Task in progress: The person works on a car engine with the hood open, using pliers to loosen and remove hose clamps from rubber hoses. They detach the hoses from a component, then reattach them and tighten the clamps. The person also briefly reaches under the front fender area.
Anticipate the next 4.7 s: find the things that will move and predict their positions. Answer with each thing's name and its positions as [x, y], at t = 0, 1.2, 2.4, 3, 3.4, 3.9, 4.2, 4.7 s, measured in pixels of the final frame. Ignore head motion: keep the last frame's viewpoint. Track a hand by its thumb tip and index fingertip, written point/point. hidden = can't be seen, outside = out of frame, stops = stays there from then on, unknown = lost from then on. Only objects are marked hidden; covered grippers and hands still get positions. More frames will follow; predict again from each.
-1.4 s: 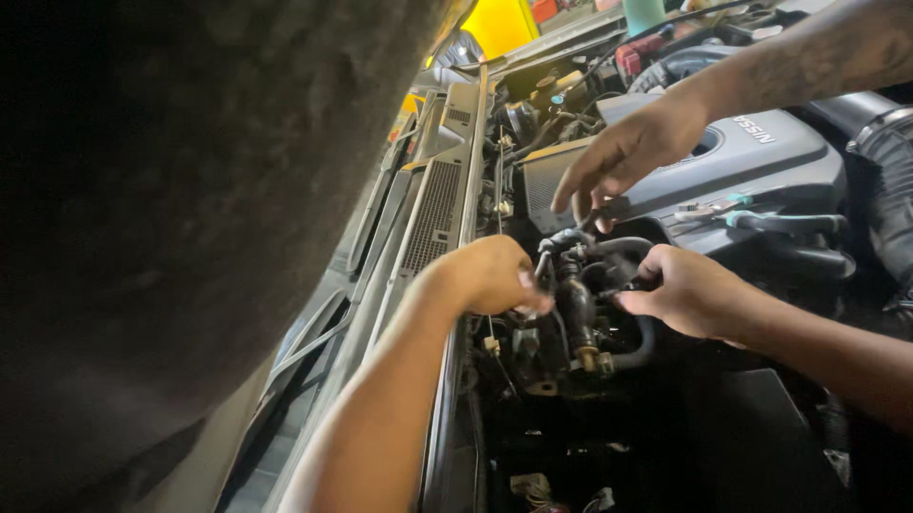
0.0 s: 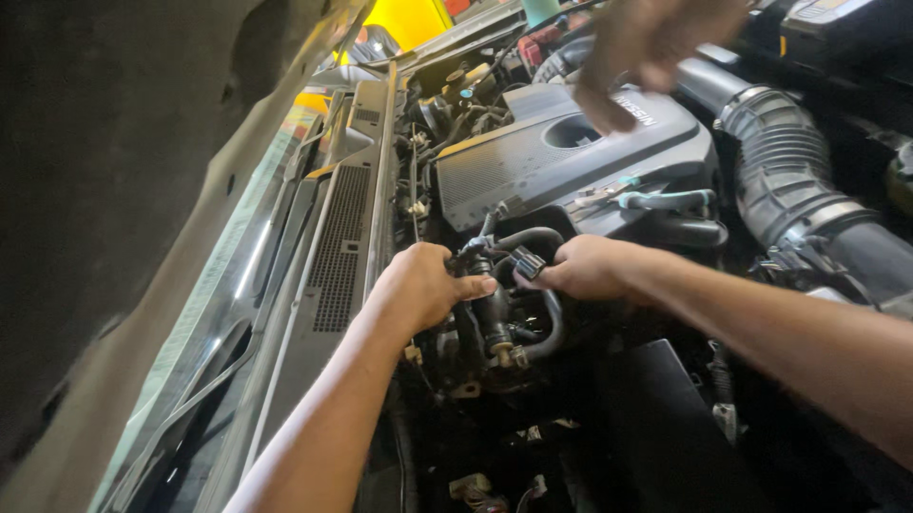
black fuel filter assembly with primer bulb and hoses: [492, 311] [502, 304] [464, 268] stops
black electrical connector on a cable: [528, 262] [529, 259] hidden [513, 420] [532, 376] [469, 292] [450, 292] [464, 403]
left hand: [497, 289]/[446, 282] [508, 280]/[457, 247] [424, 348]/[461, 304] [443, 388]/[451, 355] [459, 385]/[444, 336] [431, 320]/[425, 307] [436, 253]/[449, 291] [452, 348]/[443, 290]
right hand: [521, 281]/[545, 299] [538, 280]/[583, 272] [522, 469]/[512, 468] [552, 421]/[541, 400] [530, 445]/[543, 391] [479, 296]/[503, 312] [450, 315]/[472, 301] [473, 275]/[504, 283]

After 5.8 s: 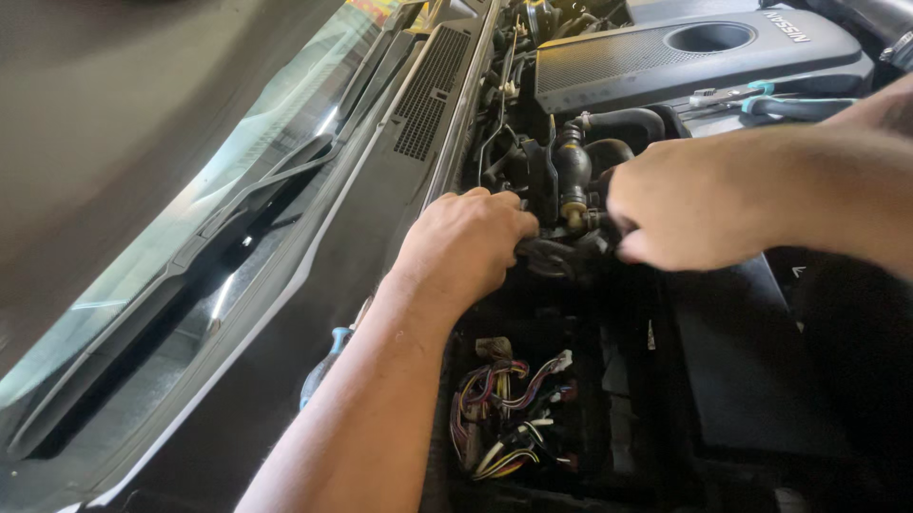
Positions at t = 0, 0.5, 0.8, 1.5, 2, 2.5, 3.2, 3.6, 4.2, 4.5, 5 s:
black fuel filter assembly with primer bulb and hoses: [573, 168] [573, 168] [573, 168] [564, 159] [560, 150] [558, 152] [541, 135] [543, 140] [541, 142] [545, 139] [549, 144]
black electrical connector on a cable: [559, 262] [562, 277] [574, 261] [586, 258] stops
left hand: [501, 255]/[527, 238] [493, 258]/[514, 247] [503, 259]/[519, 243] [496, 249]/[520, 245] [496, 256]/[519, 255] [507, 279]/[518, 257] [539, 257]/[526, 237] [541, 267]/[525, 241] [542, 266]/[526, 243] [547, 261]/[528, 237] [550, 265]/[540, 240]
right hand: [652, 249]/[671, 244] [647, 214]/[642, 211] [655, 211]/[628, 201] [596, 269]/[583, 244] [603, 315]/[592, 293] [588, 261]/[569, 252] [574, 211]/[592, 198] [585, 212]/[606, 198] [569, 217]/[593, 209] [573, 213]/[594, 203] [574, 212]/[596, 207]

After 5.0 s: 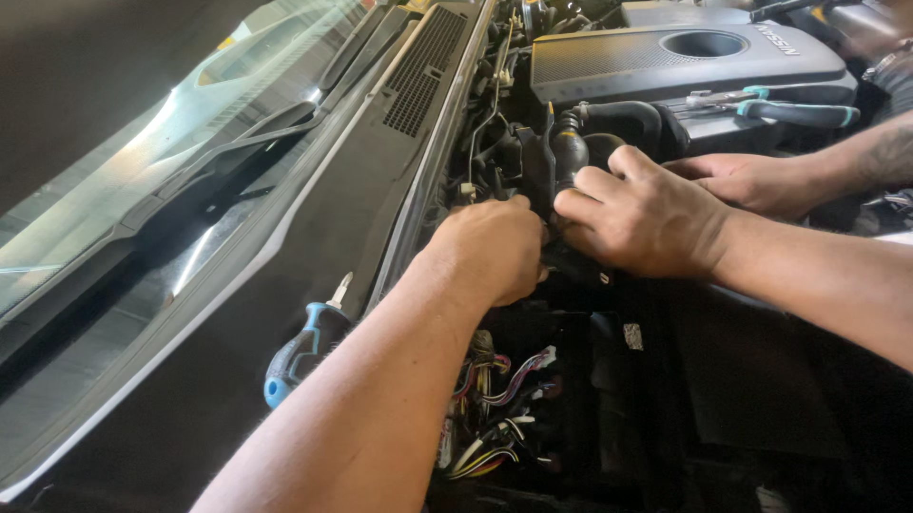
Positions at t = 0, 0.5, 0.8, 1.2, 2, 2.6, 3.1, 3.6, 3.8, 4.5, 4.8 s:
black fuel filter assembly with primer bulb and hoses: [571, 154] [568, 146] [566, 140] [558, 147] [552, 153] [552, 148] [552, 146] [549, 141] [548, 139] [539, 151] [539, 151]
left hand: [539, 277]/[532, 248] [521, 279]/[522, 249] [478, 282]/[509, 280] [477, 280]/[532, 279] [478, 289]/[541, 269] [505, 301]/[539, 245] [482, 276]/[530, 233] [462, 273]/[521, 233] [467, 271]/[528, 225] [501, 294]/[536, 246] [497, 288]/[510, 255]
right hand: [576, 228]/[598, 228] [571, 235]/[600, 232] [573, 265]/[579, 253] [554, 267]/[570, 262] [561, 261]/[549, 248] [562, 241]/[573, 231] [558, 226]/[577, 227] [581, 232]/[569, 218] [600, 247]/[590, 231] [600, 254]/[598, 252] [608, 251]/[604, 248]

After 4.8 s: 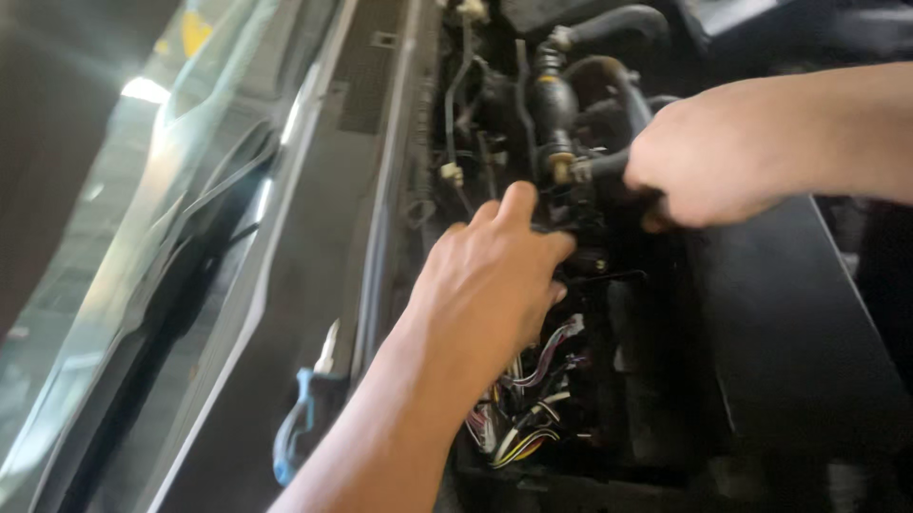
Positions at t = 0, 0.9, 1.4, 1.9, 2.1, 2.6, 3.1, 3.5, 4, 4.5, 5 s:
black fuel filter assembly with primer bulb and hoses: [553, 103] [553, 103] [549, 106] [556, 121] [551, 121] [534, 119] [538, 133] [538, 142] [537, 139] [538, 141] [532, 129]
black electrical connector on a cable: [592, 262] [564, 190] [553, 206] [553, 213] [555, 214] [546, 209] [542, 230] [543, 241] [533, 238] [538, 233] [541, 203]
left hand: [559, 296]/[563, 251] [561, 210]/[555, 196] [554, 222]/[552, 198] [561, 229]/[556, 206] [563, 233]/[556, 211] [560, 229]/[545, 199] [558, 252]/[546, 223] [545, 265]/[534, 237] [536, 255]/[532, 233] [545, 254]/[539, 231] [549, 235]/[535, 197]
right hand: [680, 211]/[670, 204] [646, 236]/[621, 202] [618, 233]/[626, 232] [618, 245]/[615, 227] [614, 242]/[602, 225] [604, 243]/[616, 236] [615, 252]/[601, 239] [617, 256]/[601, 245] [617, 255]/[604, 244] [619, 249]/[595, 238] [608, 250]/[604, 238]

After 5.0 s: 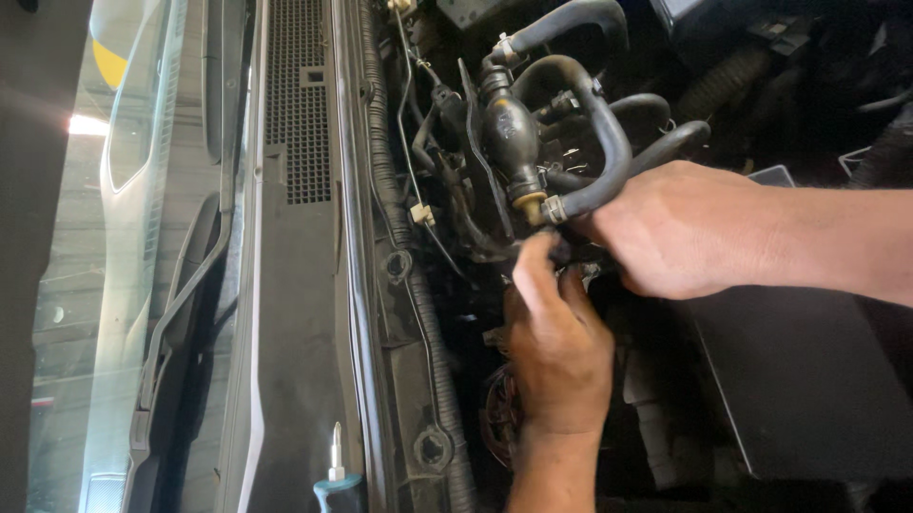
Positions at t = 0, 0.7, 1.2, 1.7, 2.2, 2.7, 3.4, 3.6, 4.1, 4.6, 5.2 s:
black fuel filter assembly with primer bulb and hoses: [509, 131] [513, 135] [500, 147] [499, 150] [501, 142] [505, 134] [497, 136] [505, 135] [501, 140] stops
black electrical connector on a cable: [559, 254] [517, 278] [553, 263] [561, 275] [535, 290] [541, 278] [544, 269] [540, 267] [535, 274] [545, 284] [551, 284]
left hand: [569, 271]/[542, 233] [543, 281]/[511, 272] [576, 266]/[548, 269] [589, 268]/[561, 275] [567, 290]/[550, 263] [565, 285]/[556, 255] [555, 282]/[561, 256] [551, 281]/[549, 256] [551, 285]/[551, 256] [567, 293]/[550, 260] [572, 294]/[551, 265]
right hand: [637, 261]/[627, 243] [649, 258]/[631, 245] [642, 272]/[627, 265] [643, 278]/[623, 268] [640, 273]/[619, 254] [628, 270]/[584, 248] [627, 262]/[619, 253] [630, 261]/[611, 244] [623, 268]/[599, 247] [617, 265]/[598, 247] [610, 261]/[599, 240]

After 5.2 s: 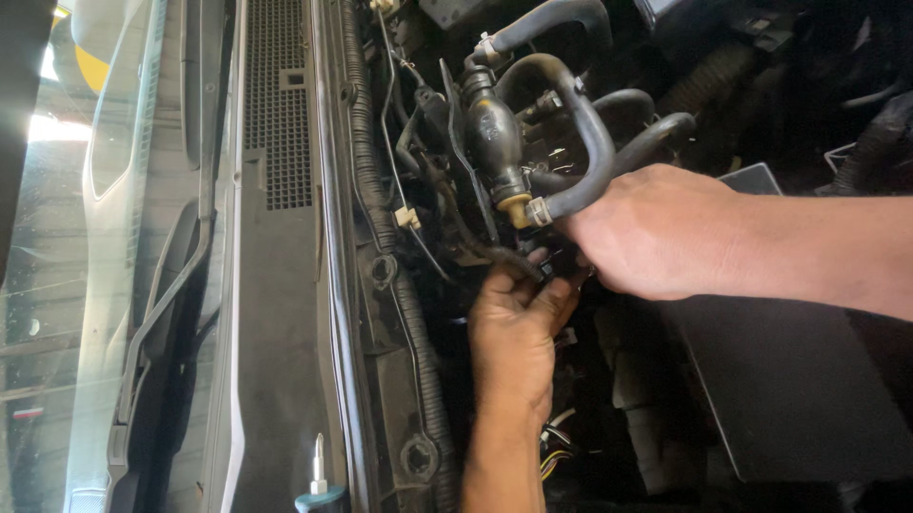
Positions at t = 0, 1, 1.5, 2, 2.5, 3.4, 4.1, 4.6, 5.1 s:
black fuel filter assembly with primer bulb and hoses: [494, 133] [493, 136] [499, 128] [500, 127] [500, 126] [498, 119] [499, 118] [496, 114] [490, 122]
black electrical connector on a cable: [545, 274] [545, 272] [539, 279] [547, 273] [551, 272] [553, 253] [564, 264] [572, 262] [564, 254]
left hand: [566, 284]/[546, 255] [569, 268]/[548, 248] [528, 278]/[535, 258] [549, 284]/[540, 259] [560, 281]/[547, 244] [558, 243]/[552, 259] [566, 248]/[561, 260] [575, 258]/[577, 255] [573, 248]/[562, 244]
right hand: [603, 250]/[592, 230] [612, 263]/[595, 242] [624, 255]/[618, 245] [627, 255]/[619, 243] [616, 253]/[602, 234] [618, 255]/[619, 236] [625, 252]/[633, 237] [625, 251]/[616, 234] [642, 250]/[621, 234]

